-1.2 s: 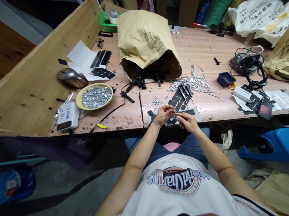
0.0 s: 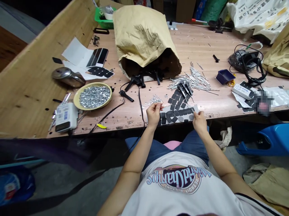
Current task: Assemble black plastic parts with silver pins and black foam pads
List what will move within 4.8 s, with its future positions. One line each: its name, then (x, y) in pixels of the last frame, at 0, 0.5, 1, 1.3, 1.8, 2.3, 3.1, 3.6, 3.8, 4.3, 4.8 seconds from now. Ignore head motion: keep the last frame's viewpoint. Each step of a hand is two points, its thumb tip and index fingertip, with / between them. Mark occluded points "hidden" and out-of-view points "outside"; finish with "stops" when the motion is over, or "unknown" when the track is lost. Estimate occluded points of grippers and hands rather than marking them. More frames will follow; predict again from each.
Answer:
black plastic part with silver pin: (194, 111) (186, 116) hidden hidden hidden hidden hidden hidden hidden hidden hidden
black plastic part with silver pin: (189, 88) (189, 88) (189, 88) (189, 88) (189, 88) (191, 92) (178, 107) (176, 108) stops
left hand: (161, 102)/(162, 105) (171, 107)/(171, 109) (172, 109)/(173, 111) (170, 109)/(171, 110) (160, 104)/(161, 105) (167, 97)/(169, 98) (170, 102)/(170, 102) (171, 105)/(174, 106) (173, 106)/(175, 106) (173, 104)/(171, 101) (174, 103)/(173, 106)

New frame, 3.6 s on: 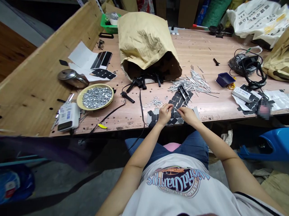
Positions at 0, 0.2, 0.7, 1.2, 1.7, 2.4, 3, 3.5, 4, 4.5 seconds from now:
black plastic part with silver pin: (176, 109) (176, 110) (176, 110) (175, 110) (174, 111) (176, 111) (180, 111) (185, 111) (177, 116) (178, 117)
left hand: (171, 107)/(174, 107) (173, 107)/(175, 108) (173, 105)/(171, 103) (174, 104)/(173, 107) (174, 106)/(173, 108) (176, 108)/(175, 108) (167, 102)/(167, 102) (177, 120)/(177, 121) (176, 111)/(173, 112) (178, 114)/(176, 114)
right hand: (177, 110)/(177, 114) (177, 111)/(177, 114) (176, 111)/(175, 114) (176, 112)/(175, 114) (176, 112)/(175, 115) (176, 112)/(176, 116) (179, 111)/(179, 115) (184, 110)/(184, 115) (178, 118)/(177, 122) (178, 118)/(178, 122)

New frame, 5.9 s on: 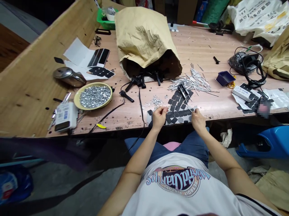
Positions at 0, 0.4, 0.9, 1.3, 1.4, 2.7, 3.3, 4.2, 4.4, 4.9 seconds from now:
black plastic part with silver pin: (193, 111) (184, 116) (197, 122) hidden hidden hidden hidden hidden hidden hidden
black plastic part with silver pin: (181, 91) (181, 91) (181, 91) (181, 91) (181, 91) (174, 107) (175, 110) stops
left hand: (166, 107)/(168, 110) (171, 109)/(173, 112) (173, 111)/(173, 110) (169, 109)/(170, 110) (168, 108)/(168, 109) (169, 101)/(167, 101) (173, 108)/(170, 102) (173, 111)/(173, 100) (173, 110)/(172, 100) (173, 106)/(174, 105)
right hand: (191, 117)/(189, 117) (186, 117)/(184, 118) (197, 123)/(194, 124) (217, 125)/(217, 127) (213, 118)/(212, 120) (174, 108)/(174, 113) (174, 111)/(176, 116) (175, 114)/(175, 118) (175, 113)/(175, 118) (176, 112)/(177, 116)

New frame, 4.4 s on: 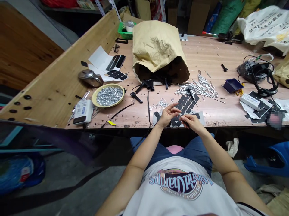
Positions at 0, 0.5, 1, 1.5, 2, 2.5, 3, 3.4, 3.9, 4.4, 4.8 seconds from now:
black plastic part with silver pin: (181, 116) (181, 115) (181, 117) (188, 124) (193, 119) (195, 121) (223, 140) hidden hidden hidden hidden
black plastic part with silver pin: (191, 94) (191, 94) (191, 94) (191, 94) (191, 94) (191, 94) (191, 94) (191, 94) (192, 93) (182, 105) (179, 113)
left hand: (179, 113)/(178, 104) (179, 110)/(179, 109) (180, 113)/(179, 115) (179, 113)/(179, 111) (173, 109)/(174, 110) (177, 110)/(177, 111) (173, 111)/(173, 112) (164, 101)/(165, 101) (172, 99)/(173, 98) (176, 101)/(174, 101) (175, 106)/(175, 107)
right hand: (180, 117)/(179, 121) (181, 115)/(182, 120) (182, 123)/(178, 116) (191, 126)/(189, 121) (192, 125)/(190, 120) (193, 124)/(191, 120) (225, 135)/(224, 133) (197, 104)/(194, 103) (193, 99)/(189, 101) (185, 107)/(180, 105) (180, 114)/(178, 115)

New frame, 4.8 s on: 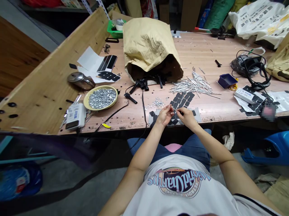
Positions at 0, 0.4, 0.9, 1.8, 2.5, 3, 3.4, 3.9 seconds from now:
black plastic part with silver pin: (174, 110) (174, 111) (174, 111) (174, 111) (174, 113) (196, 115) (187, 122) (193, 119)
left hand: (171, 104)/(171, 106) (171, 105)/(171, 108) (173, 107)/(173, 108) (173, 104)/(173, 106) (175, 108)/(174, 109) (171, 107)/(171, 105) (165, 105)/(167, 105) (166, 105)/(168, 106)
right hand: (176, 112)/(174, 113) (176, 113)/(174, 115) (174, 111)/(175, 115) (175, 110)/(176, 114) (176, 119)/(173, 114) (195, 119)/(192, 115) (189, 124)/(186, 121) (191, 123)/(188, 120)

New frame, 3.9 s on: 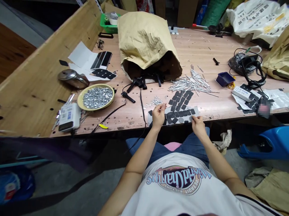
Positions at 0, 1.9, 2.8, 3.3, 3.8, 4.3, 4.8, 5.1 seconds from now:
bunch of black plastic parts: hidden hidden (141, 82) (140, 82) (145, 81) (151, 86) (156, 95) (160, 101)
handful of black plastic parts: hidden hidden (156, 75) (161, 80) (162, 88) (168, 86) (172, 103) (178, 104)
left hand: (165, 104)/(168, 105) (169, 108)/(170, 109) (131, 96)/(131, 95) (133, 88)/(131, 83) (144, 79)/(143, 80) (152, 78)/(150, 83) (163, 91)/(165, 99) (170, 103)/(172, 101)
right hand: (190, 122)/(187, 119) (220, 128)/(217, 126) (159, 77)/(158, 74) (163, 86)/(163, 77) (166, 93)/(163, 85) (165, 88)/(165, 85) (167, 103)/(169, 102) (170, 105)/(171, 104)

